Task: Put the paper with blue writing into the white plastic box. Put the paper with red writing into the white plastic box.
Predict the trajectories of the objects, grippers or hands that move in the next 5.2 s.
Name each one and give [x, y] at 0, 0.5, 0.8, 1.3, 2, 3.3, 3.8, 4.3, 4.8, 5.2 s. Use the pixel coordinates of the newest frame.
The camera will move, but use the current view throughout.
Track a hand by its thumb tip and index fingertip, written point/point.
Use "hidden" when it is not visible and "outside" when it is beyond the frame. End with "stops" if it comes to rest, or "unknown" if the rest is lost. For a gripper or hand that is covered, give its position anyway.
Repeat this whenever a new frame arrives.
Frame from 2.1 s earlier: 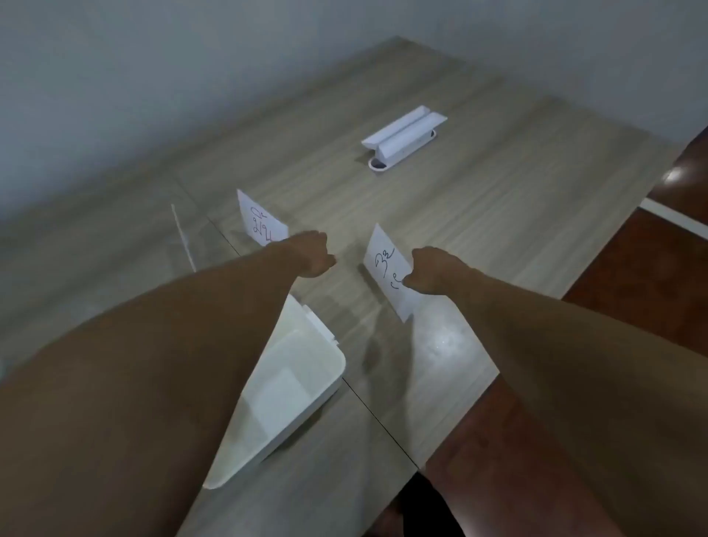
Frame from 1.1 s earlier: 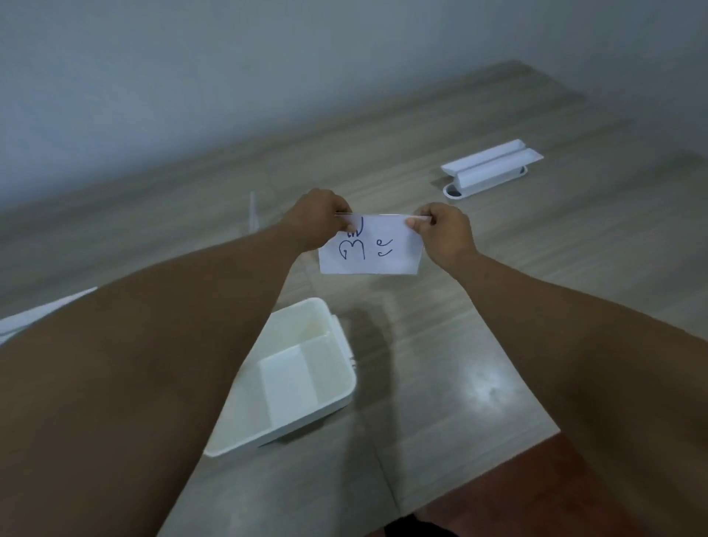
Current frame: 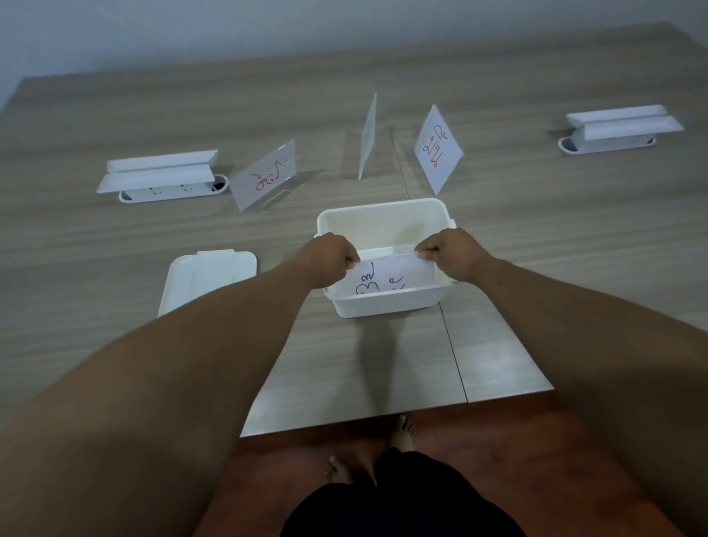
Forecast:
paper card with red writing: [264, 175] [264, 175] [264, 175] [278, 176] [274, 155] [311, 165] [323, 151] [369, 149] [382, 226] [382, 271]
left hand: [346, 264]/[353, 264] [331, 214]/[334, 221] [269, 173]/[269, 181] [242, 180]/[233, 176] [237, 130]/[228, 131] [287, 110]/[288, 116] [324, 99]/[319, 106] [338, 127]/[333, 126] [358, 205]/[357, 206] [356, 259]/[356, 258]
right hand: [422, 256]/[418, 255] [409, 217]/[414, 231] [384, 171]/[388, 187] [300, 150]/[298, 135] [300, 130]/[300, 138] [374, 165]/[379, 154] [355, 118]/[357, 125] [401, 89]/[406, 73] [422, 186]/[418, 182] [422, 245]/[416, 243]

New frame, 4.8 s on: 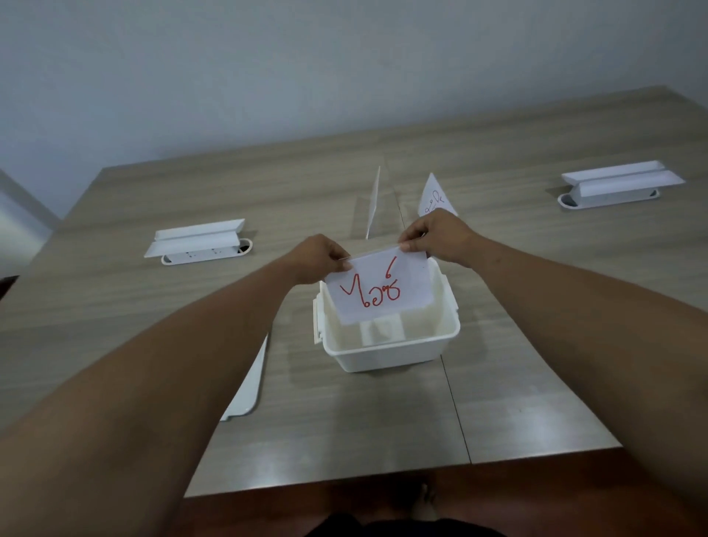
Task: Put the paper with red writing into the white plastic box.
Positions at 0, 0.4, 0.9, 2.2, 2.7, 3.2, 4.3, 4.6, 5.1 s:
paper card with red writing: [379, 285] [379, 328] hidden hidden hidden hidden hidden hidden hidden
paper card with red writing: [435, 197] [435, 197] [435, 197] [439, 210] [438, 196] [387, 252] hidden hidden hidden
left hand: [349, 268]/[350, 268] [350, 316]/[352, 315] [347, 323]/[354, 326] [423, 194]/[436, 180] [424, 168]/[419, 163] [353, 233]/[351, 233] [345, 294]/[349, 297] [347, 228]/[343, 244] [379, 210]/[372, 212]
right hand: [405, 251]/[403, 246] [412, 303]/[408, 301] [422, 312]/[419, 316] [453, 213]/[457, 220] [474, 183]/[470, 180] [424, 226]/[420, 221] [425, 287]/[419, 292] [435, 230]/[426, 234] [439, 205]/[436, 203]

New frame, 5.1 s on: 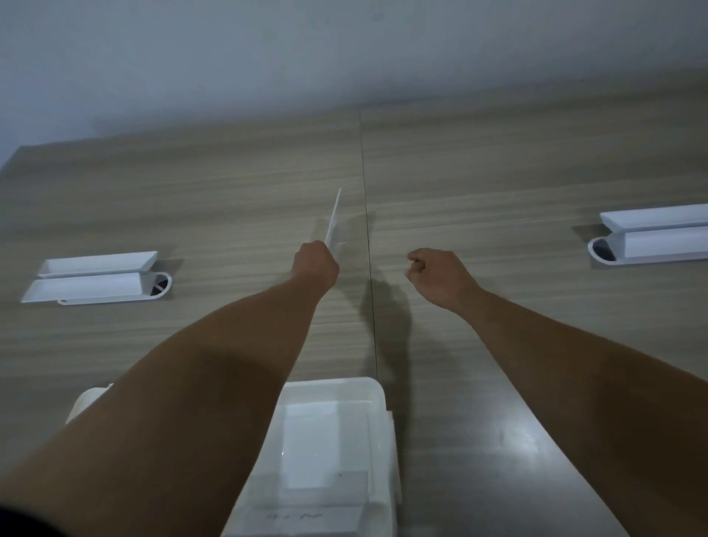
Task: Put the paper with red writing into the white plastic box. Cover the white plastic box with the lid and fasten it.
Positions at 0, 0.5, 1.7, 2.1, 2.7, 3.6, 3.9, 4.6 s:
paper card with red writing: [333, 219] [368, 231] [170, 328] [148, 394] [168, 499] [285, 494] hidden hidden
left hand: [326, 262]/[320, 260] [312, 230]/[322, 235] [101, 321]/[124, 339] [18, 369]/[44, 320] [96, 441]/[109, 416] [204, 502]/[224, 516] [209, 453]/[237, 433] [5, 437]/[24, 426]
right hand: [410, 267]/[409, 256] [403, 239]/[412, 200] [228, 327]/[238, 315] [222, 418]/[201, 363] [254, 480]/[244, 454] [353, 484]/[340, 470] [322, 451]/[317, 432] [141, 384]/[150, 366]

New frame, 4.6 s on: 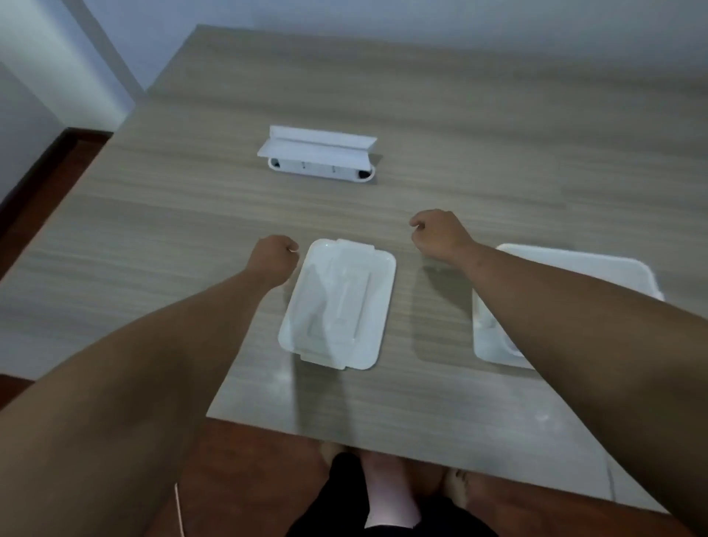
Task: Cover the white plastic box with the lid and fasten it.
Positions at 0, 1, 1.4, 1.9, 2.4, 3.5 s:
white plastic box lid: [337, 303] [456, 189] [664, 220] [675, 258] [567, 320] [574, 307]
left hand: [292, 253]/[295, 252] [359, 215]/[383, 194] [579, 233]/[581, 222] [588, 231]/[556, 214] [491, 292]/[467, 285] [499, 282]/[476, 291]
right hand: [420, 233]/[412, 225] [517, 204]/[508, 192] outside outside [635, 304]/[628, 316] [641, 295]/[643, 312]

